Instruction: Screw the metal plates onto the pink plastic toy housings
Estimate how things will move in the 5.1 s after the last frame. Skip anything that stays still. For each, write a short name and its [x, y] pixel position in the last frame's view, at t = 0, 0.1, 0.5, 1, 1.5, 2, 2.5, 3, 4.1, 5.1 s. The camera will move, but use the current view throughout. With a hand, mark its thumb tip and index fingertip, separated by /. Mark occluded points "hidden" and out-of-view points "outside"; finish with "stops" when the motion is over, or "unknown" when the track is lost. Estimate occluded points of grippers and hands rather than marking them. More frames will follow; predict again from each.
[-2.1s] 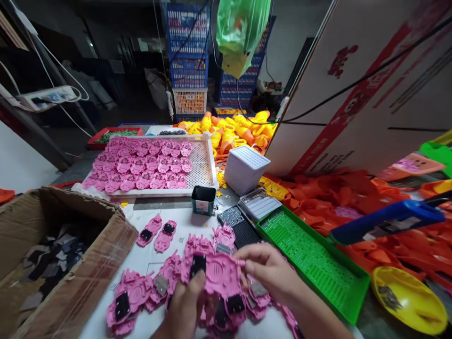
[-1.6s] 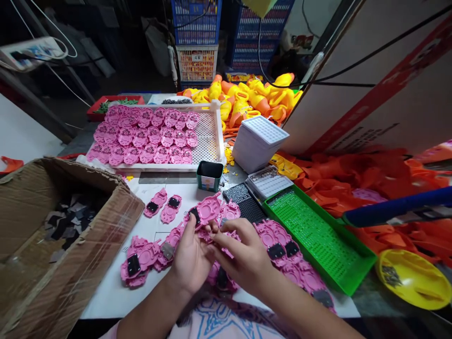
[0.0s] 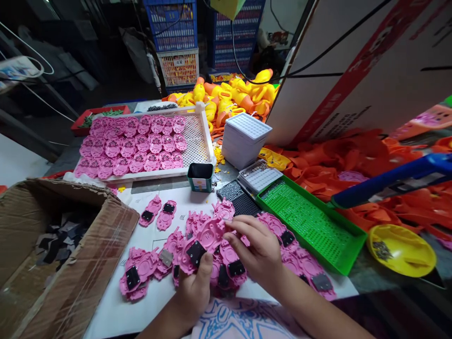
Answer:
pink toy housing with black plate: [203, 244] [203, 243] [204, 251] [210, 256] [219, 270] [225, 297] [218, 294] [228, 309] [233, 291] [213, 289]
left hand: [212, 256]/[207, 255] [210, 254]/[207, 253] [213, 259]/[204, 247] [220, 271]/[215, 262] [226, 283]/[230, 284] [219, 292]/[215, 285] [213, 265]/[202, 286] [225, 288]/[214, 301] [235, 303]/[223, 302] [186, 259]/[187, 287]
right hand: [228, 233]/[224, 226] [226, 235]/[224, 226] [225, 234]/[224, 227] [224, 240]/[231, 231] [237, 269]/[241, 259] [238, 299]/[245, 277] [224, 305]/[220, 265] [238, 293]/[227, 278] [240, 293]/[229, 287] [203, 282]/[207, 272]

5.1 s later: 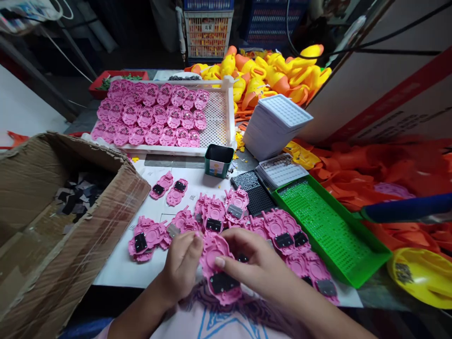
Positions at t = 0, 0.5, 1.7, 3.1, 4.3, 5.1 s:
pink toy housing with black plate: [220, 269] [195, 178] hidden [199, 183] stops
pink toy housing with black plate: [177, 192] [177, 192] [176, 197] [196, 244] [189, 253] [187, 300]
left hand: [198, 236]/[194, 262] [158, 233]/[168, 228] [147, 236]/[154, 226] [204, 238]/[212, 233] [198, 244]/[196, 232] unknown
right hand: [212, 261]/[215, 252] [201, 174]/[202, 177] [175, 191]/[180, 186] [223, 253]/[221, 254] [221, 255]/[223, 248] [221, 277]/[213, 276]

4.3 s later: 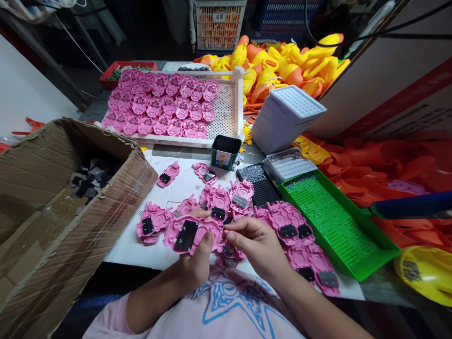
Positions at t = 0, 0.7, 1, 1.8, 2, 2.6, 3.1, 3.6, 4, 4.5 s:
pink toy housing with black plate: [194, 235] [194, 268] [201, 262] [203, 212] [203, 213] [217, 216] [229, 235] [230, 248] [226, 244] [224, 241]
right hand: [226, 234]/[228, 230] [225, 254]/[218, 253] [229, 250]/[224, 253] [242, 221]/[230, 212] [217, 233]/[213, 218] [242, 226]/[247, 225] [239, 225]/[232, 221] [232, 229]/[227, 223] [235, 237]/[232, 228] [233, 243]/[230, 225]

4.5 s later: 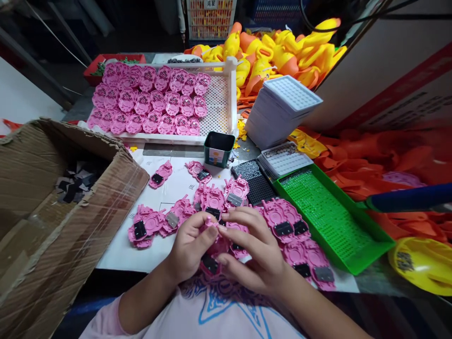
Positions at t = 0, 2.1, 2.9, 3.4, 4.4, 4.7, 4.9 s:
pink toy housing with black plate: [213, 250] [193, 180] stops

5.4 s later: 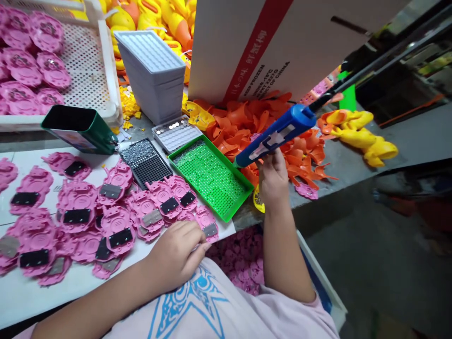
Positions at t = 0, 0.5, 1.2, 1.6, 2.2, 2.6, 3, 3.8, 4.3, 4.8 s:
blue electric screwdriver: [275, 136] [274, 136] [291, 138] [268, 170] [268, 172] [271, 175] [258, 199] [240, 196] [225, 199] [225, 199]
pink toy housing with grey plate: [207, 225] [207, 225] [207, 225] [207, 218] stops
left hand: [206, 242]/[204, 250] [206, 247]/[206, 257] [215, 245]/[209, 251] [214, 238]/[217, 238] [213, 237]/[218, 232] [214, 238]/[219, 232] [216, 236]/[218, 235] stops
right hand: [266, 156]/[265, 145] [243, 156]/[256, 147] [250, 167]/[253, 145] [235, 184]/[232, 176] [234, 189]/[235, 172] [240, 189]/[238, 174] [258, 209]/[246, 180] [228, 207]/[220, 194] [222, 212]/[214, 197] [223, 211]/[215, 193]

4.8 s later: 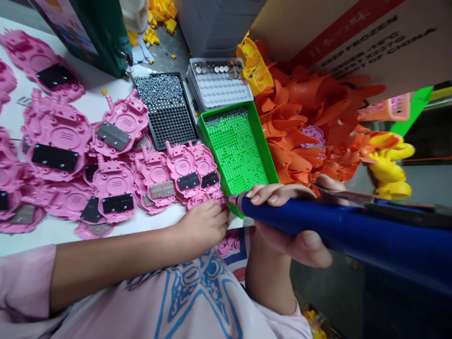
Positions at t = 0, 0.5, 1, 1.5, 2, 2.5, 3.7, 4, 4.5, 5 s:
blue electric screwdriver: [353, 231] [345, 232] [364, 241] [398, 207] [381, 201] [411, 221] [369, 244] [367, 252] [443, 307] outside
pink toy housing with grey plate: [218, 199] [218, 198] [218, 199] [219, 199] [219, 199] [218, 199] [218, 200] [219, 200] [217, 206] [198, 202]
left hand: [225, 224]/[225, 224] [224, 225]/[226, 224] [223, 224]/[224, 221] [222, 225]/[226, 220] [222, 226]/[227, 221] [220, 226]/[226, 221] [224, 225]/[225, 222] [223, 227]/[225, 223] [223, 237]/[225, 232] [207, 230]/[209, 229]
right hand: [310, 236]/[305, 203] [299, 239]/[315, 191] [293, 240]/[304, 198] [326, 195]/[334, 171] [312, 193]/[314, 173] [377, 215]/[371, 182] [297, 234]/[280, 209] [277, 241]/[277, 207] [350, 273]/[347, 243] [384, 226]/[350, 200]

